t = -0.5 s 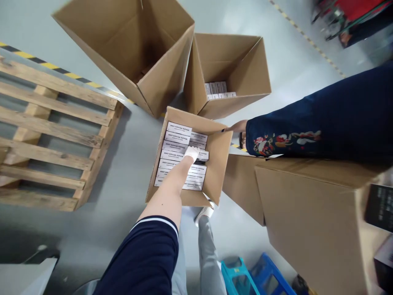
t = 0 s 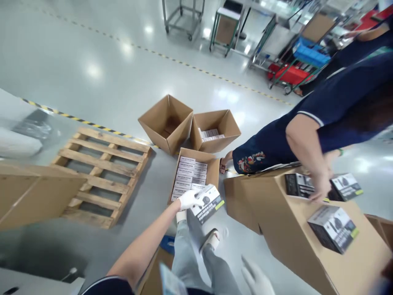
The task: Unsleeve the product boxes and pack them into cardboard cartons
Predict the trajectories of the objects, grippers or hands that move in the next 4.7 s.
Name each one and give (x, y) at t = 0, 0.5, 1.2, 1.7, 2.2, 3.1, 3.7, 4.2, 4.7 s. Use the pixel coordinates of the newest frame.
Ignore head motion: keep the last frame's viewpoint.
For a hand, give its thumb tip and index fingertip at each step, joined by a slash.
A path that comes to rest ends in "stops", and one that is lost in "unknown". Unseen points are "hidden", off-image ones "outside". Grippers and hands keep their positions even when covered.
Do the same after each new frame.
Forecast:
black and white product box: (206, 203) outside outside outside outside outside outside outside outside
left hand: (204, 205)/(204, 198) outside/(292, 269) outside outside outside outside outside outside outside
right hand: (242, 263)/(241, 253) outside outside outside outside outside outside outside outside

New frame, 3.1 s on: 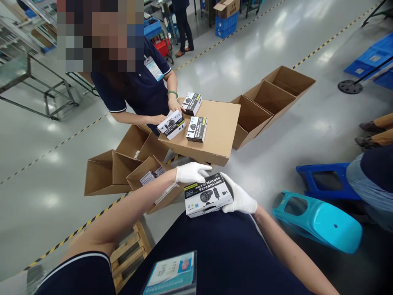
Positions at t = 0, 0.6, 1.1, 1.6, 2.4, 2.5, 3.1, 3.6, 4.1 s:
black and white product box: (208, 195) (206, 196) (201, 190) (196, 182) (213, 152) (215, 149) stops
left hand: (209, 191)/(217, 177) (201, 210)/(216, 181) (184, 174)/(191, 167) (182, 173)/(184, 170) (202, 153)/(201, 152) (208, 155)/(211, 154) (221, 156)/(220, 148) (211, 158)/(212, 148) (218, 158)/(215, 149)
right hand: (226, 211)/(219, 173) (221, 208)/(215, 173) (222, 210)/(215, 171) (207, 192)/(212, 162) (229, 149)/(225, 148) (229, 147)/(226, 146) (231, 144)/(228, 148) (230, 149)/(227, 141) (229, 148)/(227, 139)

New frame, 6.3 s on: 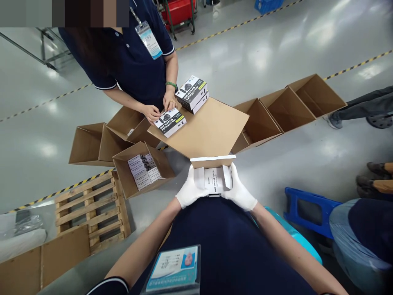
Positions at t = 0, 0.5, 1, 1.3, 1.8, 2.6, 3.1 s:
black and white product box: (213, 177) (215, 178) (216, 187) (217, 196) (216, 200) (217, 196) (214, 196)
left hand: (211, 190)/(200, 162) (214, 192)/(201, 163) (206, 181)/(206, 171) (199, 188)/(208, 181) (202, 189)/(209, 185) (204, 205)/(217, 185) (207, 205)/(221, 187)
right hand: (222, 193)/(233, 161) (226, 177)/(224, 166) (222, 180)/(220, 172) (239, 185)/(222, 181) (226, 187)/(217, 185) (222, 200)/(216, 183) (220, 198)/(214, 195)

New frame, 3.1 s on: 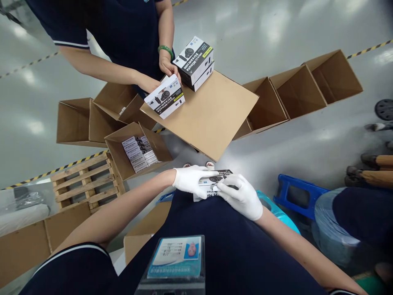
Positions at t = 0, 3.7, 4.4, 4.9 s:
black and white product box: (213, 184) (212, 90) stops
black and white product box: hidden (151, 151) (113, 203) (178, 178)
left hand: (207, 197)/(222, 177) (152, 153)/(151, 148) unknown

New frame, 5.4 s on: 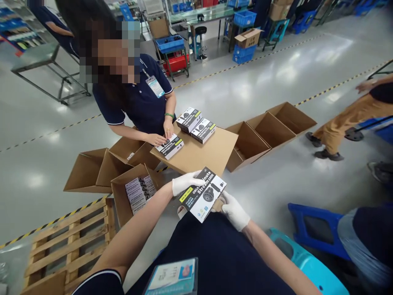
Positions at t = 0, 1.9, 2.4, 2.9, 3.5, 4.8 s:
black and white product box: (202, 194) (202, 201) (201, 199) (212, 203) (210, 195) (211, 212)
left hand: (208, 185)/(213, 178) (188, 185)/(193, 184) (183, 184)/(186, 187) (204, 181)/(204, 181) (211, 222)/(212, 215) (201, 214)/(205, 218)

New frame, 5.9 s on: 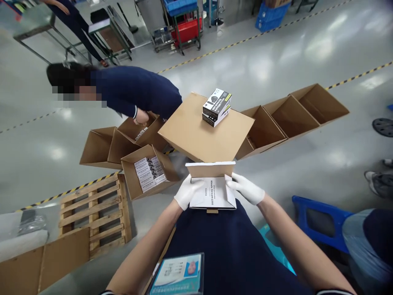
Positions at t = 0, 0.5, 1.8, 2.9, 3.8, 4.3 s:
black and white product box: (212, 188) (214, 195) (210, 201) (212, 204) (206, 201) (206, 200)
left hand: (206, 180)/(204, 173) (198, 188)/(206, 183) (200, 193)/(206, 192) (199, 195)/(206, 193) (201, 212)/(207, 190) (201, 211)/(209, 195)
right hand: (227, 179)/(219, 172) (233, 187)/(221, 184) (217, 189)/(212, 191) (219, 191)/(214, 195) (215, 203)/(210, 199) (214, 202)/(210, 202)

